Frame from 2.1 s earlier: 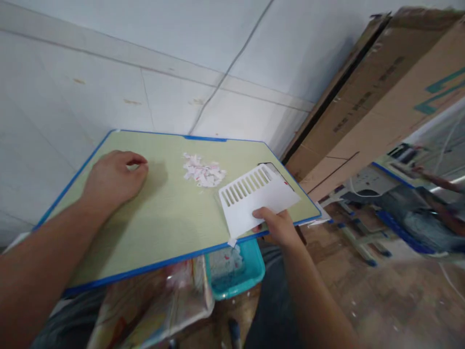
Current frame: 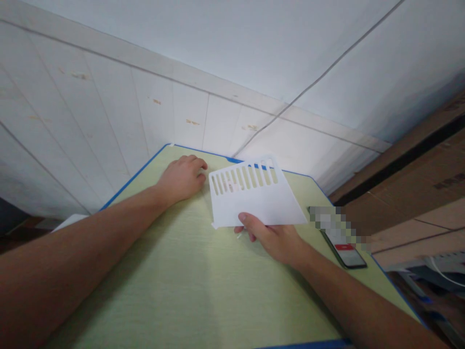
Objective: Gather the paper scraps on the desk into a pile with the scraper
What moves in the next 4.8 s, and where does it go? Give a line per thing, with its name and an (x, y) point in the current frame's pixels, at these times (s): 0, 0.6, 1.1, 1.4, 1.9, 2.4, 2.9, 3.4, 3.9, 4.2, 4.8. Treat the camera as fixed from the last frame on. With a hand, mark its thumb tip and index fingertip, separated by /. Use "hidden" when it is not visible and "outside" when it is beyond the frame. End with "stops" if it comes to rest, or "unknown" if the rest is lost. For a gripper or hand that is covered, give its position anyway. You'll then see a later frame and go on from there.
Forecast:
white slotted plastic scraper: (254, 196) (254, 203) (251, 222) (246, 251) (244, 261) (247, 255) (288, 184) (266, 189) (256, 207) (252, 213) (251, 218)
small white paper scrap: (214, 227) (221, 255) (240, 292) (260, 332) outside hidden hidden hidden hidden hidden hidden
right hand: (240, 215)/(240, 236) (241, 230)/(249, 241) (250, 248)/(254, 253) (257, 275)/(260, 277) (261, 301)/(262, 290) (262, 286)/(264, 279) (267, 200)/(269, 221) (247, 210)/(261, 228) (238, 239)/(256, 251) (237, 245)/(256, 257) (234, 251)/(251, 265)

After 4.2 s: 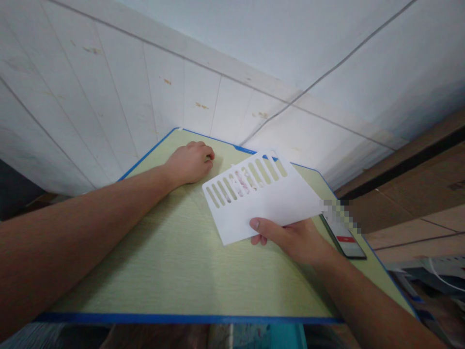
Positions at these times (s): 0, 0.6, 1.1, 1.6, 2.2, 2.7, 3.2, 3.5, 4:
white slotted plastic scraper: (259, 196) (257, 200) (248, 211) (240, 224) (231, 238) (283, 175) (278, 172) (271, 175) (274, 178)
right hand: (242, 224)/(259, 238) (239, 229)/(254, 243) (232, 247)/(250, 261) (230, 264)/(240, 275) (225, 285)/(238, 298) (261, 195)/(274, 213) (268, 187)/(264, 201) (258, 190)/(262, 207) (263, 194)/(265, 206)

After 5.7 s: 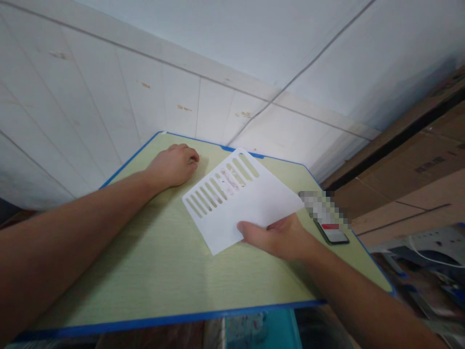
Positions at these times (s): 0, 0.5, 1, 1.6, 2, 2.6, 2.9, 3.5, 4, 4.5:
white slotted plastic scraper: (239, 199) (237, 205) (233, 210) (228, 215) (223, 226) (257, 176) (258, 175) (260, 176) (257, 176) (253, 184)
small white paper scrap: hidden hidden hidden hidden hidden hidden hidden (215, 200) (215, 213) (215, 234)
right hand: (230, 228)/(231, 208) (235, 241)/(233, 240) (227, 247)/(234, 250) (219, 250)/(231, 262) (212, 267)/(229, 276) (239, 197)/(247, 211) (242, 190)/(247, 211) (244, 194)/(253, 213) (242, 190)/(248, 207) (242, 202)/(253, 216)

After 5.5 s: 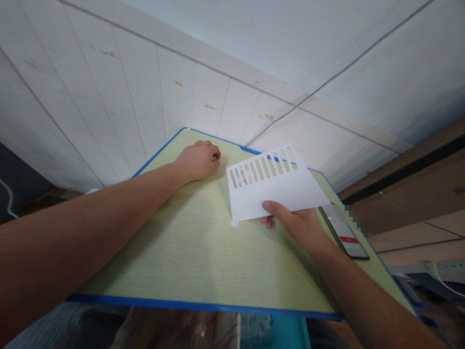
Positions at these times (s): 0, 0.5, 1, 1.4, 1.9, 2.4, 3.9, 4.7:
white slotted plastic scraper: (272, 186) (272, 189) (266, 195) (259, 200) (248, 217) (237, 231) (275, 186) (264, 203)
small white paper scrap: hidden hidden hidden hidden hidden hidden (241, 229) (260, 273)
right hand: (257, 203)/(268, 219) (260, 206)/(273, 222) (254, 214)/(265, 229) (246, 224)/(259, 237) (240, 240)/(252, 250) (231, 270)/(243, 269) (266, 203)/(276, 218) (266, 223)/(268, 224)

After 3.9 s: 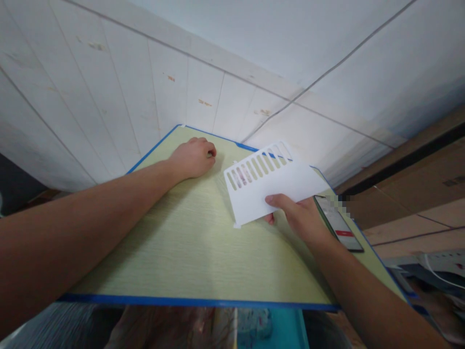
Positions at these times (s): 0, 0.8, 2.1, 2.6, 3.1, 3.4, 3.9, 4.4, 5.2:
white slotted plastic scraper: (270, 182) (260, 200) (271, 182) (298, 172) (299, 177) (277, 173) (276, 175) (291, 170) (273, 178)
pile of paper scraps: (243, 176) (243, 176) (243, 176) (243, 176) (243, 176) (236, 188) (239, 187) (241, 184) (234, 189)
small white paper scrap: (237, 226) (256, 269) hidden hidden hidden hidden hidden hidden hidden
right hand: (262, 200)/(272, 214) (262, 219)/(264, 220) (266, 195)/(271, 205) (290, 180)/(292, 184) (293, 181)/(296, 182) (268, 182)/(271, 187) (264, 184)/(268, 191) (272, 179)/(276, 188) (261, 191)/(267, 205)

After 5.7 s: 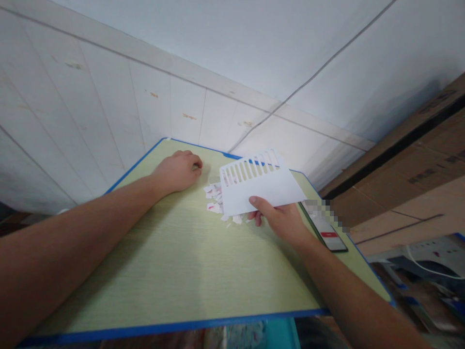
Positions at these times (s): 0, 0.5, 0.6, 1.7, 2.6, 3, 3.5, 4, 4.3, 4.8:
white slotted plastic scraper: (259, 185) (265, 180) (258, 184) (256, 189) (248, 196) (249, 197) (249, 201) (245, 197) (250, 196) (244, 213)
pile of paper scraps: (219, 202) (223, 200) (219, 201) (221, 191) stops
small white paper scrap: hidden hidden hidden (224, 231) (220, 239) (219, 237) (224, 245) (226, 250) (226, 250) (235, 277)
right hand: (245, 199)/(253, 214) (250, 194)/(255, 207) (245, 198)/(251, 214) (245, 204)/(255, 219) (235, 211)/(247, 223) (240, 210)/(254, 222) (241, 213)/(254, 224) (235, 212)/(246, 224) (242, 209)/(255, 222) (242, 232)/(243, 227)

